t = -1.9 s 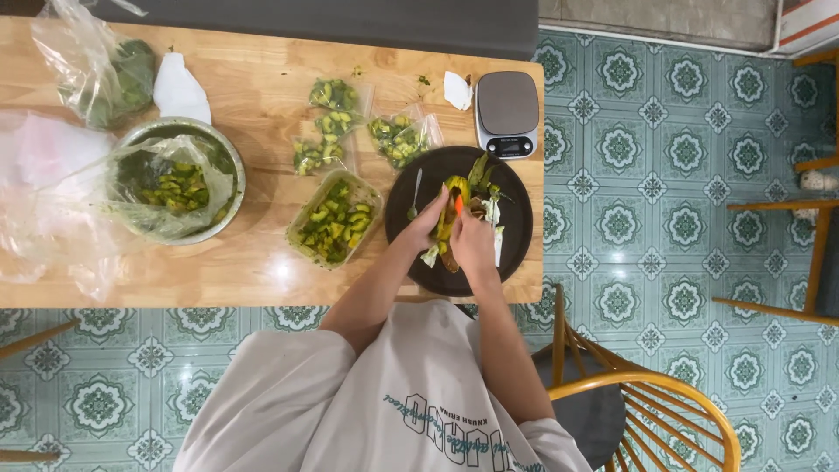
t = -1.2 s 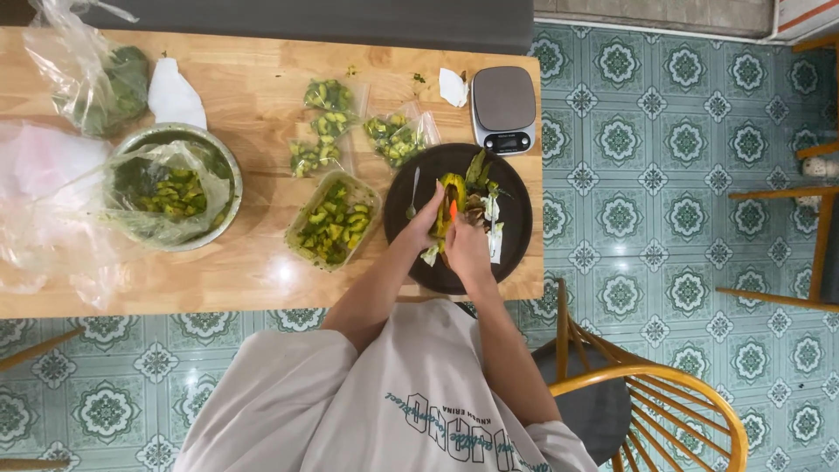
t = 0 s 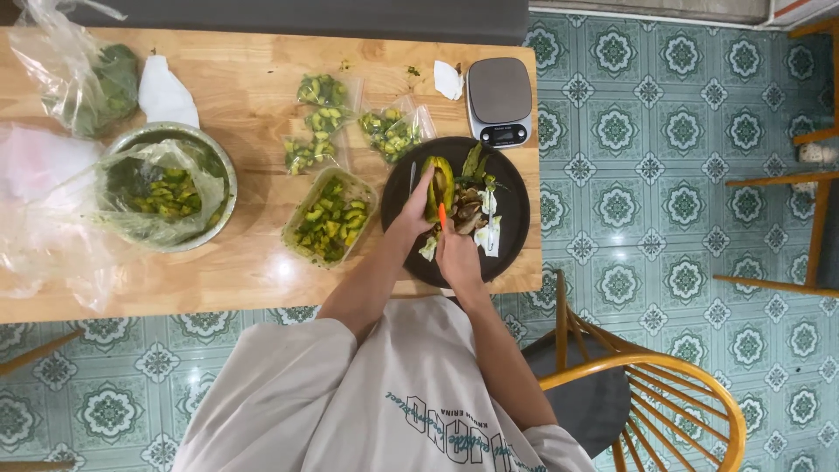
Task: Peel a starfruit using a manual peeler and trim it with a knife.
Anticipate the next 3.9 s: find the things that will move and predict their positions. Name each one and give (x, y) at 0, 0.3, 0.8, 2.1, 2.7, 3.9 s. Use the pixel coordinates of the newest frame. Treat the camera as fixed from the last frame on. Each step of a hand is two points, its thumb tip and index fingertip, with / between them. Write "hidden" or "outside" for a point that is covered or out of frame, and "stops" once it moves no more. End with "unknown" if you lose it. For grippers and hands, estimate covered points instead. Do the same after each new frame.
orange-handled knife: (442, 211) (447, 204) (460, 202) stops
peeled avocado half: (439, 186) (445, 175) (455, 162) (446, 174) (447, 175) (456, 172)
left hand: (431, 166)/(451, 178) (440, 153)/(458, 166) (456, 148)/(463, 144) (441, 154)/(462, 157) (444, 156)/(463, 160) (452, 192)/(460, 158)
right hand: (443, 232)/(447, 221) (444, 229)/(452, 215) (461, 213)/(452, 216) (470, 204)/(456, 216) (467, 202)/(452, 216) (460, 204)/(447, 214)

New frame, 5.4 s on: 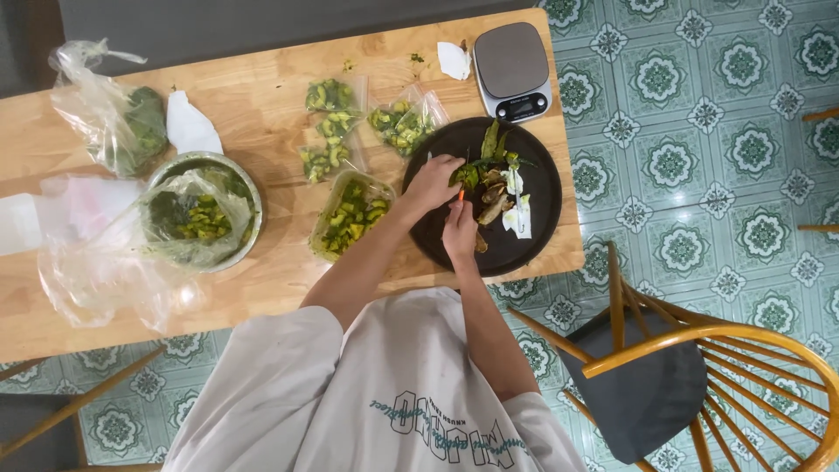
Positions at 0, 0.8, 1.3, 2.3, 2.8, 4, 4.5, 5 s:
orange-handled knife: (461, 194) (459, 197) (459, 198) (458, 199) (453, 195) (507, 207) (493, 256) (507, 271)
peeled avocado half: (463, 176) (469, 181) (473, 182) (481, 178) (477, 173) (451, 191) (449, 230) (486, 225)
left hand: (459, 185)/(462, 159) (461, 186)/(472, 163) (469, 189)/(475, 164) (481, 187)/(483, 162) (476, 188)/(482, 161) (433, 154)/(473, 167) (450, 196)/(475, 216) (501, 203)/(496, 189)
right hand: (458, 202)/(450, 205) (451, 203)/(457, 212) (451, 203)/(458, 212) (452, 199)/(453, 208) (447, 195)/(450, 207) (505, 230)/(493, 230) (481, 245)/(483, 248) (494, 268)/(500, 256)

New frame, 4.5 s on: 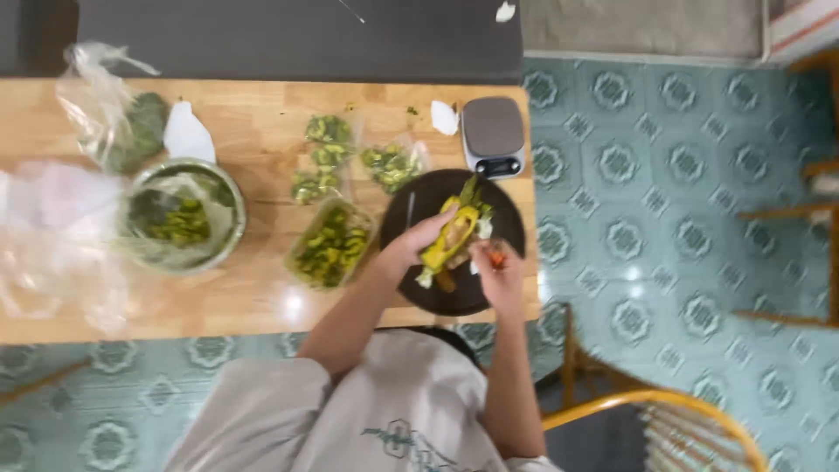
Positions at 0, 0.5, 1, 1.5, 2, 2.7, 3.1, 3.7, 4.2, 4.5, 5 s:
orange-handled knife: (496, 257) (508, 271) (534, 274) (540, 288) (534, 289) (529, 285) (520, 282) (493, 272) (481, 257) (461, 266) (453, 267)
peeled avocado half: (451, 237) (485, 235) (510, 228) (520, 231) (514, 231) (510, 229) (508, 231) (491, 224) (462, 200) (462, 203) (457, 207)
left hand: (454, 206)/(475, 226) (502, 211)/(493, 204) (514, 198)/(519, 193) (523, 196)/(538, 207) (522, 203)/(518, 197) (519, 203)/(513, 197) (520, 205)/(513, 201) (501, 197)/(497, 199) (448, 167)/(472, 170) (453, 169)/(474, 173) (453, 173)/(469, 176)
right hand: (485, 246)/(486, 250) (497, 267)/(503, 255) (522, 263)/(528, 251) (528, 271)/(536, 260) (531, 276)/(532, 264) (522, 273)/(529, 261) (519, 271)/(522, 262) (505, 259)/(505, 252) (470, 246)/(478, 230) (454, 248)/(461, 235) (450, 247)/(455, 237)

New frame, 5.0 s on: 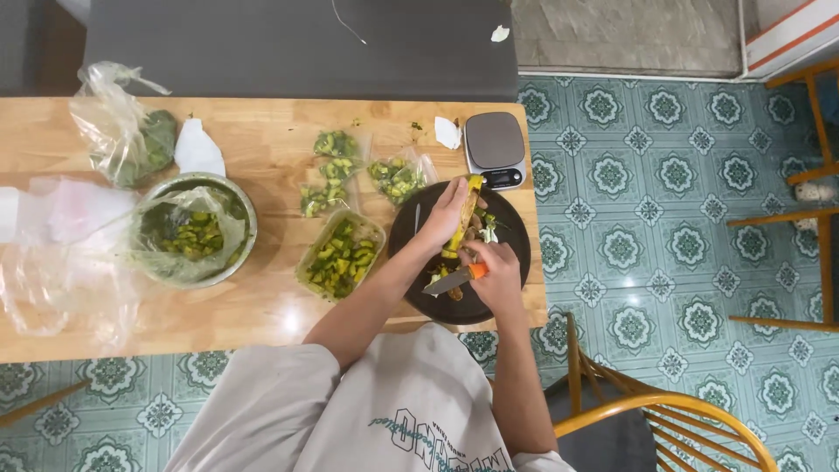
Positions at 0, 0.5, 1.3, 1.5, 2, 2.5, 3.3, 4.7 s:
orange-handled knife: (463, 275) (455, 273) (467, 265) (466, 265) (466, 268) (467, 269) (470, 268) (472, 254)
left hand: (463, 180)/(478, 183) (461, 180)/(474, 179) (464, 183)/(480, 191) (473, 191)/(484, 202) (474, 198)/(477, 197) (476, 197)/(478, 196) (471, 193)/(483, 205) (468, 191)/(478, 177)
right hand: (460, 255)/(466, 245) (461, 251)/(464, 247) (468, 243)/(474, 238) (467, 245)/(473, 239) (465, 250)/(472, 245) (465, 251)/(473, 245) (467, 257)/(469, 244) (471, 252)/(484, 239)

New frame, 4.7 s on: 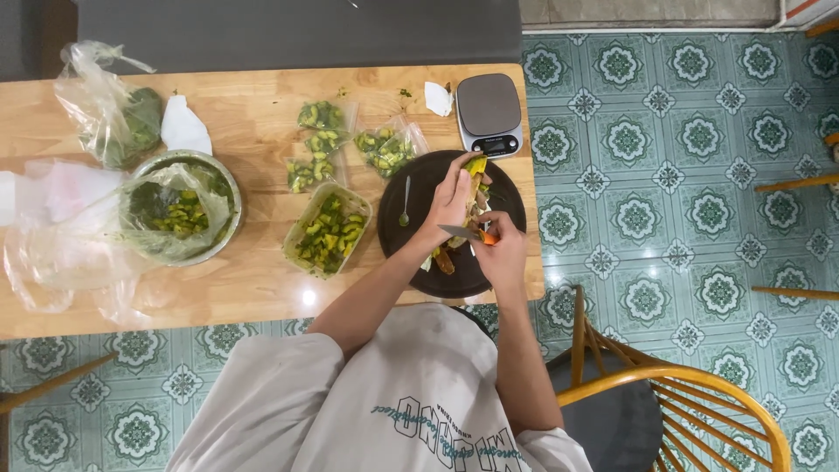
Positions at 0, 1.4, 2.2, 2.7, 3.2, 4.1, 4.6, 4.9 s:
orange-handled knife: (472, 235) (458, 249) (458, 251) (470, 240) (471, 237) (459, 246) stops
peeled avocado half: (472, 190) (455, 187) (456, 188) (466, 196) (474, 202) (470, 206) stops
left hand: (466, 170)/(478, 155) (430, 157)/(466, 162) (433, 155)/(467, 161) (459, 162)/(479, 174) (468, 172)/(474, 175) (467, 173)/(471, 179) stops
right hand: (470, 233)/(483, 219) (453, 233)/(463, 215) (452, 243)/(460, 213) (477, 244)/(469, 216) (477, 242)/(468, 219) (473, 237)/(465, 227) (472, 239)/(466, 229) (464, 236)/(465, 230)

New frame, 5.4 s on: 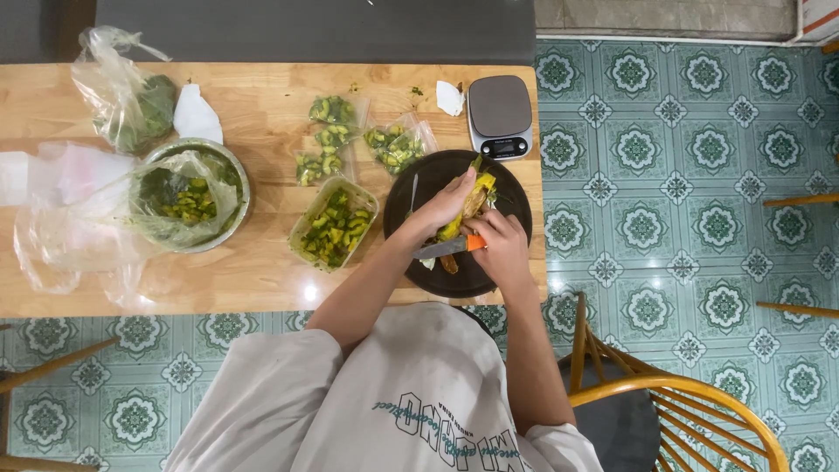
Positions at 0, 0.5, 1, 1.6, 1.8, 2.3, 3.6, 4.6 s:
left hand: (471, 169)/(472, 172) (471, 169)/(470, 173) (471, 171)/(473, 174) (473, 179)/(488, 182) (476, 180)/(491, 181) (478, 182)/(488, 181) stops
right hand: (466, 231)/(469, 224) (476, 239)/(466, 224) (474, 238)/(469, 227) (467, 232)/(472, 223) (464, 235)/(471, 225) (468, 232)/(469, 226) (472, 237)/(472, 230) (479, 242)/(472, 232)

